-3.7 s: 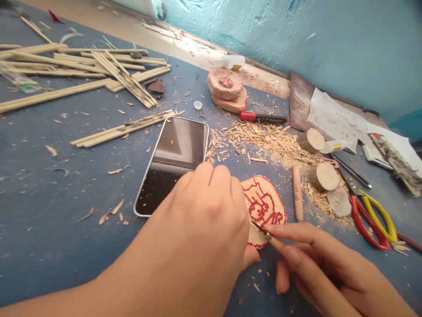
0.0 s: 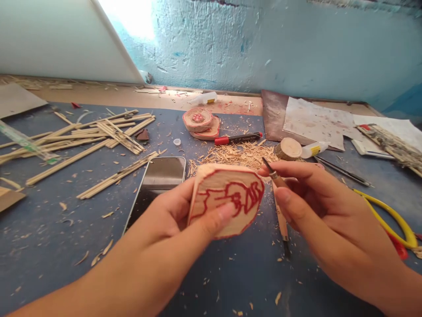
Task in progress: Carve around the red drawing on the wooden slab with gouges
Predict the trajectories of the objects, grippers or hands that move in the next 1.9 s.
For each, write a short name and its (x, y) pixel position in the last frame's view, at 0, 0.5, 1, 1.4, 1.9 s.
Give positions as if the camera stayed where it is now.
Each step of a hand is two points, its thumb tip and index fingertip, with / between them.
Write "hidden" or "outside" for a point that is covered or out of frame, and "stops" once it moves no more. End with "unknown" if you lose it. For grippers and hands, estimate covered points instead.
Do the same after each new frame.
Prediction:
wooden slab with red drawing: (226, 201) (206, 182) (211, 197) (220, 209) (225, 245)
wooden-handled carving gouge: (282, 185) (265, 211) (262, 213) (268, 207) (270, 209)
left hand: (268, 176)/(248, 143) (201, 167)/(220, 155) (209, 161)/(238, 158) (230, 209)/(221, 179) (234, 241)/(219, 223)
right hand: (275, 190)/(262, 174) (257, 214)/(242, 199) (258, 215)/(246, 210) (261, 202)/(248, 205) (262, 223)/(251, 196)

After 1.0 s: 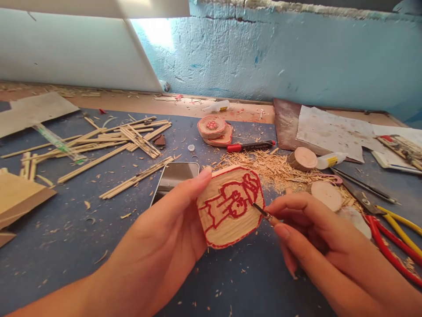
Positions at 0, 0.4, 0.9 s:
wooden slab with red drawing: (231, 207) (236, 219) (239, 257)
wooden-handled carving gouge: (280, 226) (286, 220) (287, 222)
left hand: (232, 172)/(257, 168) (248, 220)/(237, 187) (248, 253)/(232, 232)
right hand: (275, 228)/(261, 221) (278, 214)/(263, 216) (278, 237)/(266, 206)

